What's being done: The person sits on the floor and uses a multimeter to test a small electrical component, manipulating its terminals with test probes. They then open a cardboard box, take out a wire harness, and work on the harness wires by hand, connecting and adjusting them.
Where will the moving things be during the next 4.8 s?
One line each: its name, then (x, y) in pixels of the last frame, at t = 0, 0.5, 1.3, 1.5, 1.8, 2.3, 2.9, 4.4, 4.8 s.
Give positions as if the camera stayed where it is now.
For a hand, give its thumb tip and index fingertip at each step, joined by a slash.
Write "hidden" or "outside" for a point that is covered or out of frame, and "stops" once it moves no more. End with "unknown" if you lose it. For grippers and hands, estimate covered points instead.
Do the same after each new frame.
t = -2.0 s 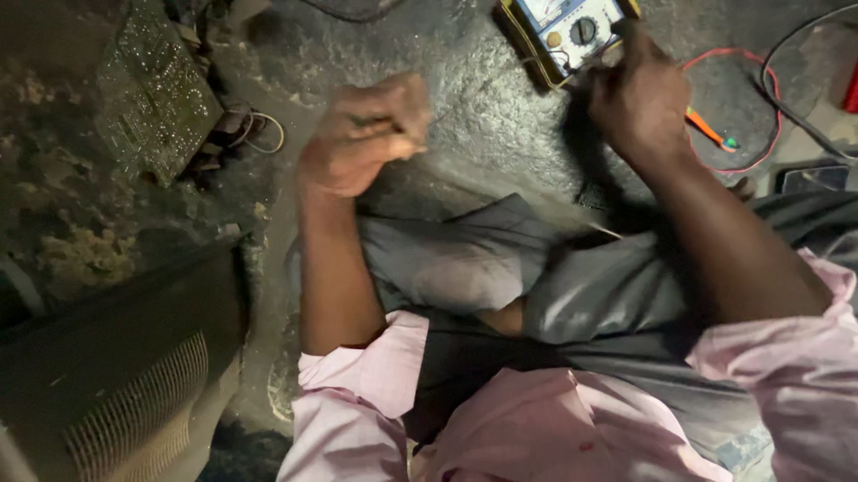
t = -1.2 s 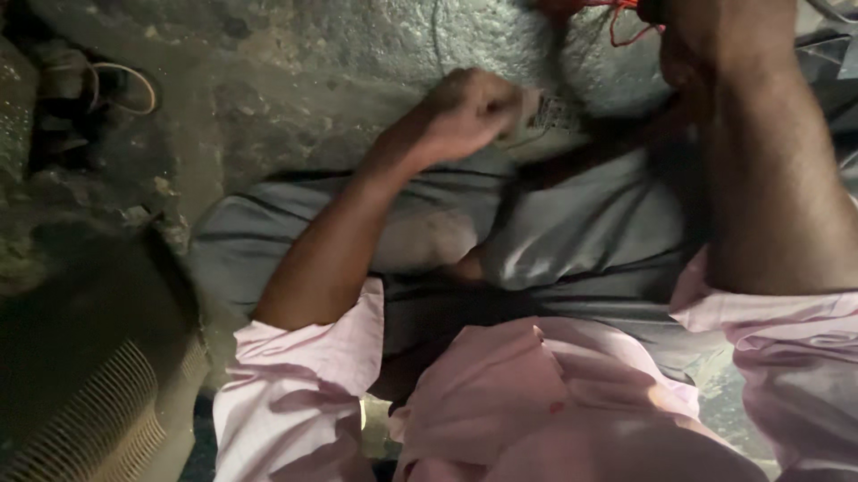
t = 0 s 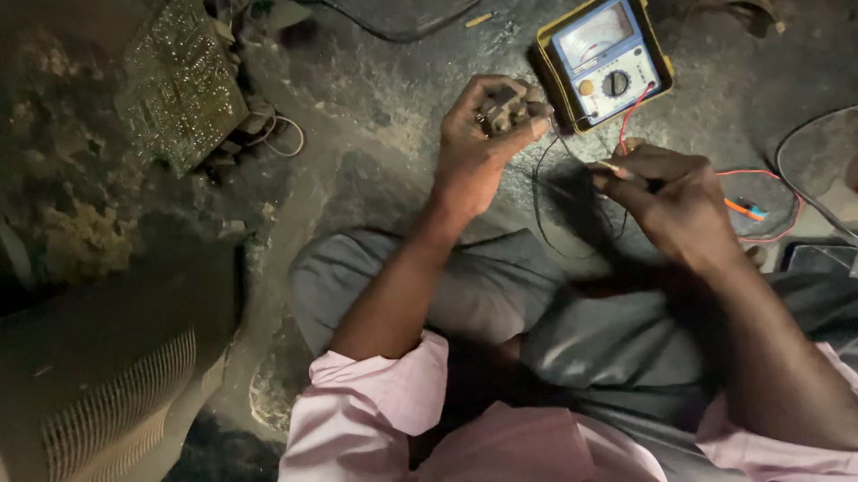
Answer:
small dark multi-terminal socket component: (503, 110) (532, 129) (533, 130) (534, 128) (549, 133) (566, 149) (575, 147) stops
pair of multimeter test probes with leads: (619, 173) (591, 175) (605, 166) (625, 160) (616, 172) (622, 176) (625, 168) (635, 156) (640, 151)
left hand: (541, 123)/(525, 93) (572, 140)/(554, 115) (567, 150)/(556, 117) (522, 106)/(550, 104) (515, 116)/(560, 100) (554, 131)/(585, 122) (565, 145)/(591, 128) (586, 173)/(596, 122) (585, 168)/(588, 115)
right hand: (603, 184)/(611, 178) (588, 185)/(588, 162) (595, 177)/(597, 163) (610, 165)/(616, 157) (602, 177)/(608, 165) (603, 180)/(608, 166) (608, 173)/(618, 166) (603, 174)/(602, 194) (606, 169)/(600, 179)

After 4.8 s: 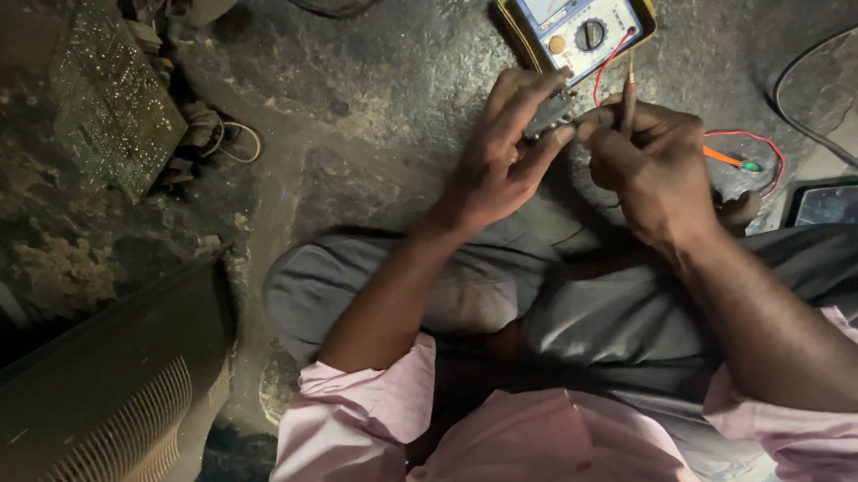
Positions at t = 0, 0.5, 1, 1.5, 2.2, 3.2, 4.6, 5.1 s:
small dark multi-terminal socket component: (551, 115) (546, 110) (536, 102) (538, 109) (539, 110) (541, 107) (513, 88) (517, 94)
pair of multimeter test probes with leads: (626, 107) (607, 111) (592, 107) (581, 118) (581, 120) (581, 122) (605, 129) (595, 133)
left hand: (567, 133)/(565, 74) (563, 132)/(548, 88) (548, 120)/(535, 79) (532, 129)/(540, 86) (542, 126)/(540, 84) (552, 130)/(542, 86) (524, 107)/(516, 78) (542, 124)/(522, 83)
right hand: (590, 132)/(586, 144) (579, 135)/(586, 135) (594, 125)/(596, 100) (584, 136)/(585, 109) (584, 137)/(585, 109) (584, 136)/(586, 110) (578, 132)/(587, 125) (570, 140)/(581, 141)

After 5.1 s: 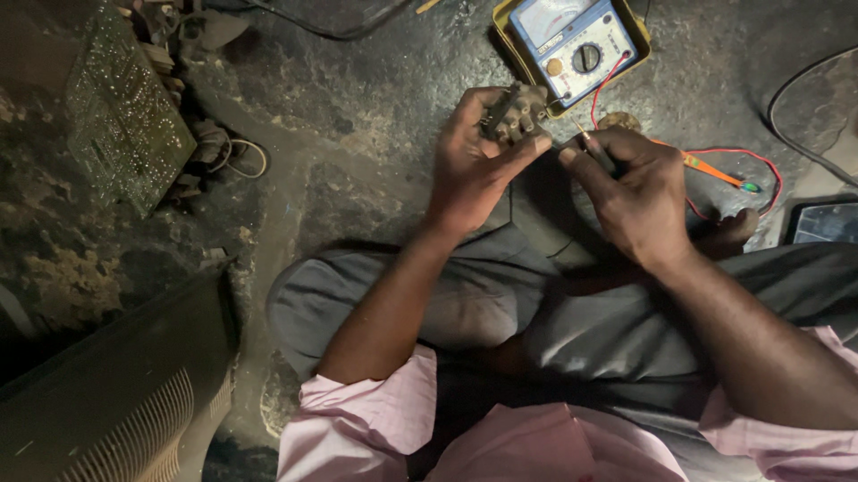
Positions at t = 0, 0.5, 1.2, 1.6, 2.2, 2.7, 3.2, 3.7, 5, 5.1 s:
small dark multi-terminal socket component: (516, 112) (524, 112) (539, 124) (546, 130) (544, 126) (545, 124) (551, 127) (552, 128) (537, 121) (538, 121)
pair of multimeter test probes with leads: (594, 150) (613, 148) (612, 147) (607, 147) (606, 141) (591, 130) (579, 137) (586, 137) (594, 150) (598, 149)
left hand: (541, 141)/(521, 101) (534, 133)/(527, 101) (552, 148)/(549, 107) (563, 149)/(559, 107) (567, 150)/(556, 94) (559, 140)/(551, 93) (560, 144)/(558, 100) (559, 146)/(556, 102) (554, 146)/(547, 96) (553, 144)/(551, 91)
right hand: (569, 157)/(580, 158) (586, 147)/(597, 142) (582, 143)/(594, 140) (580, 148)/(595, 140) (577, 147)/(588, 149) (587, 138)/(594, 115) (581, 152)/(585, 125) (581, 151)/(589, 126) (576, 152)/(589, 140) (577, 152)/(596, 143)

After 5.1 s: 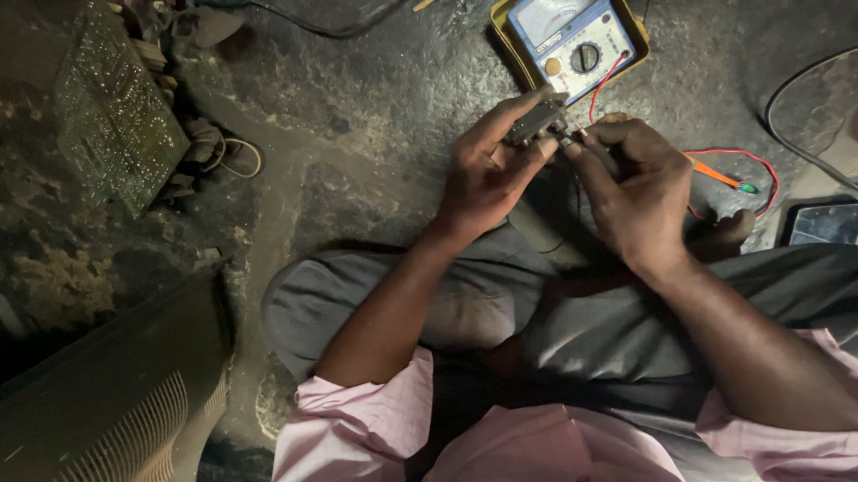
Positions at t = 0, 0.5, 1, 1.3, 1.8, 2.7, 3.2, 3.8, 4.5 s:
small dark multi-terminal socket component: (536, 120) (537, 108) (545, 120) (549, 121) (553, 126) (557, 127) (542, 108) (544, 105) (559, 120)
pair of multimeter test probes with leads: (595, 149) (599, 151) (596, 151) (593, 151) (574, 148) (592, 149) (597, 151) (591, 154) (587, 152)
left hand: (551, 144)/(549, 90) (538, 141)/(532, 82) (547, 152)/(546, 98) (556, 149)/(554, 95) (557, 148)/(554, 96) (559, 151)/(557, 98) (541, 141)/(537, 87) (538, 146)/(534, 91) (558, 152)/(556, 101)
right hand: (575, 152)/(594, 143) (581, 153)/(598, 152) (577, 154)/(592, 151) (569, 156)/(587, 148) (572, 160)/(578, 130) (580, 154)/(593, 138) (580, 156)/(598, 156) (577, 155)/(593, 156) (571, 159)/(585, 142)

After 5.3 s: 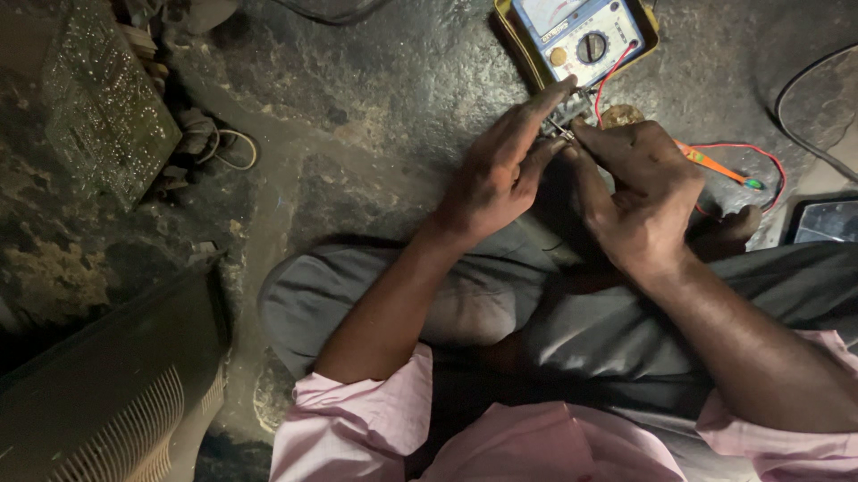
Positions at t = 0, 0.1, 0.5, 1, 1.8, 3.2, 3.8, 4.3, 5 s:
pair of multimeter test probes with leads: (576, 143) (576, 144) (573, 145) (572, 147) (598, 141) (582, 147) stops
right hand: (579, 156)/(586, 127) (576, 154)/(583, 131) (579, 159)/(582, 127) (580, 160)/(581, 128) (594, 141)/(605, 135) (566, 159)/(581, 149) (573, 147)/(579, 128) (570, 151)/(578, 131) (576, 149)/(588, 134)

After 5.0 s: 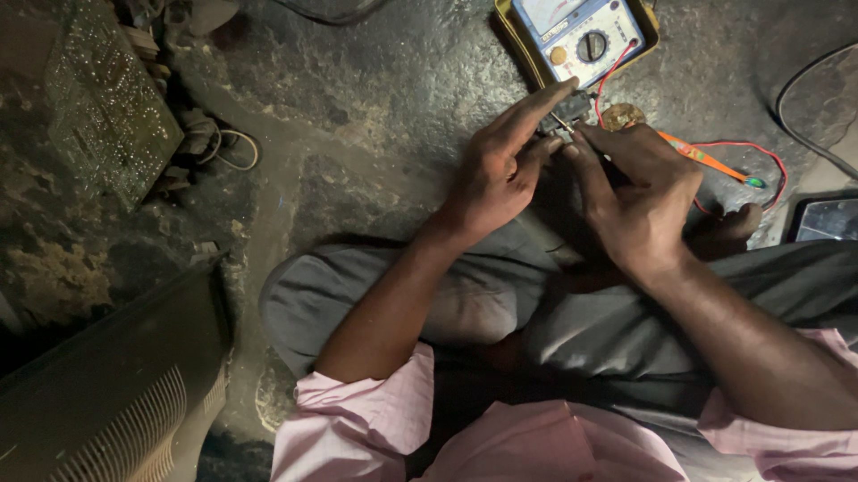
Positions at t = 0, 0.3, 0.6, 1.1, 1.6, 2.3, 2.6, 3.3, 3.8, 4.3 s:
small dark multi-terminal socket component: (566, 112) (565, 112) (564, 112) (565, 111) (565, 113) (563, 114) (563, 113) (552, 99) (546, 82) (545, 77)
pair of multimeter test probes with leads: (581, 141) (579, 140) (576, 141) (578, 142) (576, 143) (590, 134) (583, 140) (591, 143) (606, 146) (631, 145)
left hand: (554, 141)/(565, 83) (554, 143)/(565, 81) (554, 143)/(567, 79) (555, 142)/(563, 80) (554, 143)/(563, 81) (554, 143)/(563, 80) (556, 141)/(562, 80) (544, 137)/(543, 77) (533, 121)/(539, 66) (532, 118)/(535, 64)
right hand: (576, 148)/(589, 133) (576, 147)/(587, 131) (572, 150)/(581, 135) (576, 150)/(587, 133) (571, 154)/(580, 131) (586, 141)/(596, 133) (581, 146)/(590, 136) (584, 159)/(597, 141) (581, 144)/(598, 146) (603, 149)/(617, 163)

